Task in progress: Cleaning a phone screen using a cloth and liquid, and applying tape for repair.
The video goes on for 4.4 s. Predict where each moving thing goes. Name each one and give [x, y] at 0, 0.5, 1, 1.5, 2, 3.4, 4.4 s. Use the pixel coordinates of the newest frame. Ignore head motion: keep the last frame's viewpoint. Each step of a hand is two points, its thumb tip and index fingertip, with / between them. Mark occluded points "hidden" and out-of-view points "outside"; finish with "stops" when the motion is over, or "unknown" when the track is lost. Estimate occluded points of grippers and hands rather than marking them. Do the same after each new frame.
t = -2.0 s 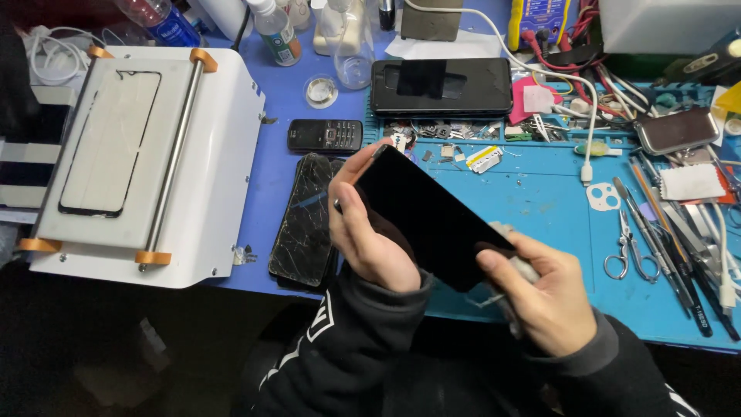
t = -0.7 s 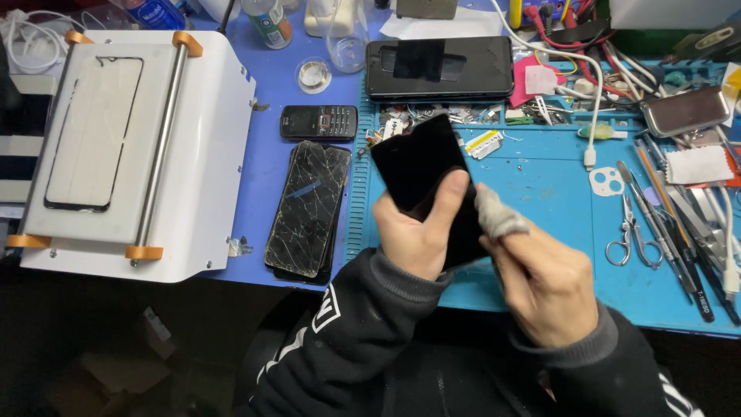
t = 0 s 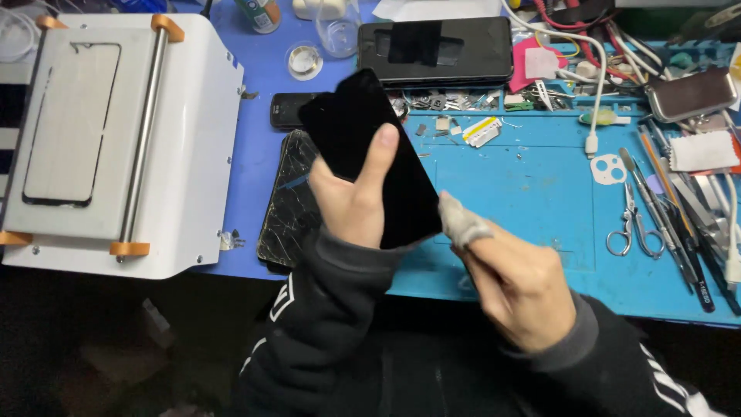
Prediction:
intact black phone screen: [373, 160] [459, 206] [344, 208] hidden hidden hidden hidden
grey cleaning cloth: [463, 224] [522, 175] [562, 210] [520, 154] hidden [588, 192] [595, 205]
left hand: [395, 133]/[398, 146] [481, 186]/[480, 180] [322, 170]/[343, 150] outside [67, 93]/[47, 92] [332, 221]/[267, 165] [318, 203]/[282, 158]
right hand: [470, 238]/[459, 216] [505, 213]/[506, 194] [549, 229]/[545, 199] [527, 151]/[525, 141] unknown

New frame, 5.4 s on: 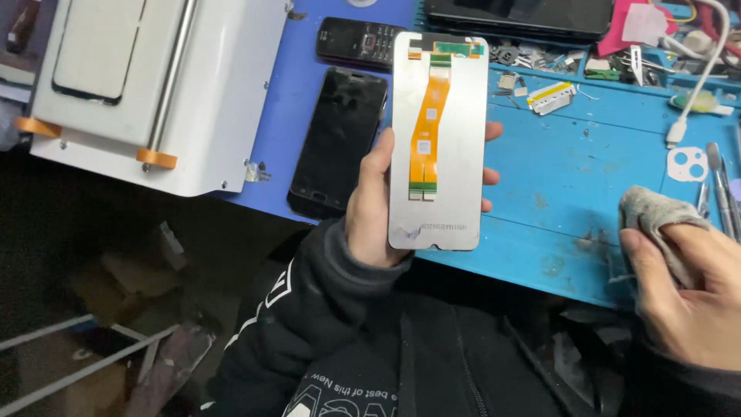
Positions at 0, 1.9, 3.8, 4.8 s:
grey cleaning cloth: [658, 222] outside outside outside
cracked phone screen with orange flex cable: [438, 141] [571, 237] [550, 241] [550, 241]
roll of masking tape: hidden hidden outside [625, 199]
left hand: [379, 129]/[461, 102] [531, 264]/[551, 190] [718, 342]/outside [539, 246]/[532, 198]
right hand: [634, 245]/[655, 232] outside outside [592, 261]/[609, 244]

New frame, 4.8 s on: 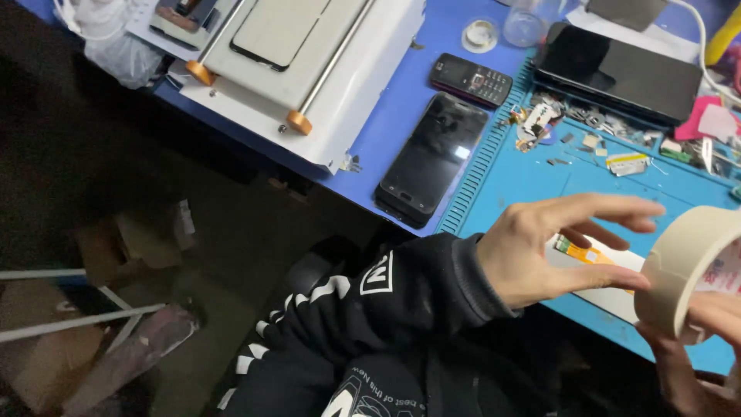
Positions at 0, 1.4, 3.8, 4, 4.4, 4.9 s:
roll of masking tape: [692, 273] [739, 295] hidden hidden hidden hidden
small piece of masking tape: hidden hidden [626, 272] [629, 313] [580, 317] [581, 327]
left hand: [638, 287]/[637, 241] [627, 244]/[617, 236] [657, 264]/[639, 240] [664, 307]/[632, 230] [635, 336]/[613, 243] [539, 244]/[548, 230]
right hand: [644, 326]/[667, 313] [695, 293]/[723, 261] unknown

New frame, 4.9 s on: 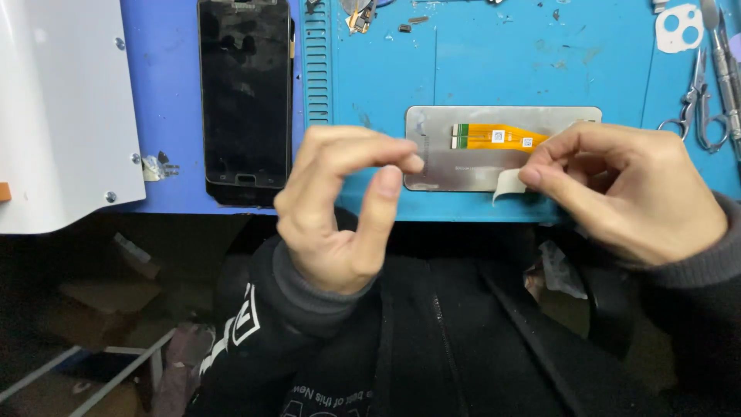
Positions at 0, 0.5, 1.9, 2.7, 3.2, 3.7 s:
small piece of masking tape: [509, 183] [491, 163] stops
orange striped pen: outside outside outside outside [642, 127] [601, 136]
left hand: [382, 164]/[387, 133] [472, 215]/[496, 180] [497, 223]/[509, 173] [499, 257]/[521, 171] [457, 211]/[459, 180] [461, 223]/[460, 170]
right hand: [535, 178]/[541, 166] [521, 159]/[531, 144] outside outside [575, 130]/[617, 111] [503, 146]/[525, 135]

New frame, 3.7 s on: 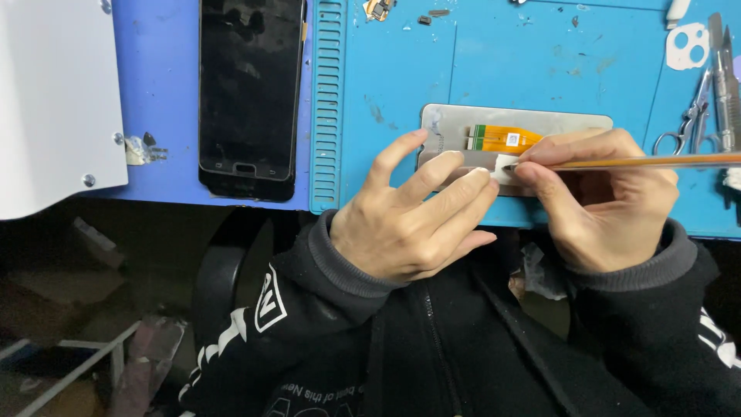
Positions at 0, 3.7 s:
orange striped pen: [631, 163] outside
left hand: [476, 236]/[483, 184] [496, 230]/[505, 194]
right hand: [528, 162]/[554, 154] outside

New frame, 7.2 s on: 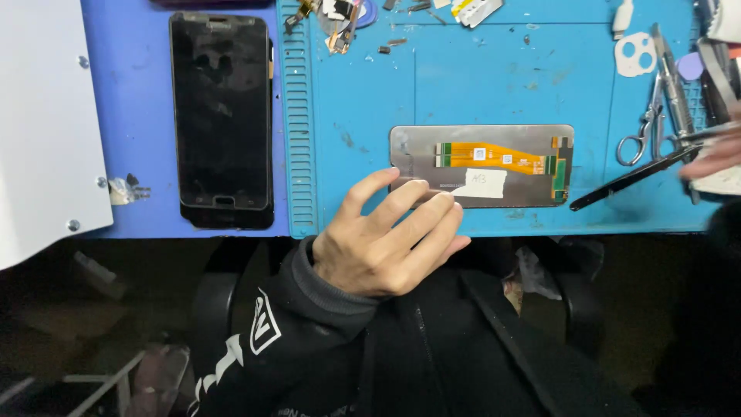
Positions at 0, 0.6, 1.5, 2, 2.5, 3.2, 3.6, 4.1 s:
orange striped pen: hidden [583, 166] [577, 169] [637, 169] hidden hidden hidden hidden
black curved tweezers: [634, 177] [634, 177] [634, 177] [634, 177] [634, 177] [610, 194] [660, 211] [620, 253]
left hand: [452, 232]/[451, 207] [447, 225]/[440, 204] [450, 227]/[439, 203] [451, 231]/[448, 207] [474, 233]/[476, 207] [478, 227]/[482, 205] [551, 250]/[582, 219] [539, 218]/[560, 198]
right hand: [667, 168]/[647, 153] [512, 160]/[535, 160] [505, 167]/[530, 165] [619, 154]/[618, 156] unknown

